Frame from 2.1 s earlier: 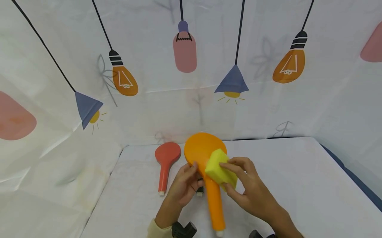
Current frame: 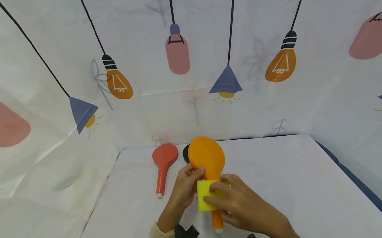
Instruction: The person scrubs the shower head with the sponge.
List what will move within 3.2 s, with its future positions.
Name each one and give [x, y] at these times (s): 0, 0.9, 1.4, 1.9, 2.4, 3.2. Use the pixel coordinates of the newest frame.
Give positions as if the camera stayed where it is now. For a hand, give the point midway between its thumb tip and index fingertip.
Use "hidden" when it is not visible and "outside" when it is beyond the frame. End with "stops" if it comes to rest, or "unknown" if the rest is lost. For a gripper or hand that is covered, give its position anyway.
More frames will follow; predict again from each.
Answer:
orange shower head: [209, 168] [209, 164] [223, 163] [231, 164] stops
yellow sponge: [210, 196] [244, 199] [272, 171] [278, 174] stops
left hand: [204, 166] [202, 160] [216, 159] [225, 159] stops
right hand: [214, 209] [248, 207] [276, 177] [283, 179] stops

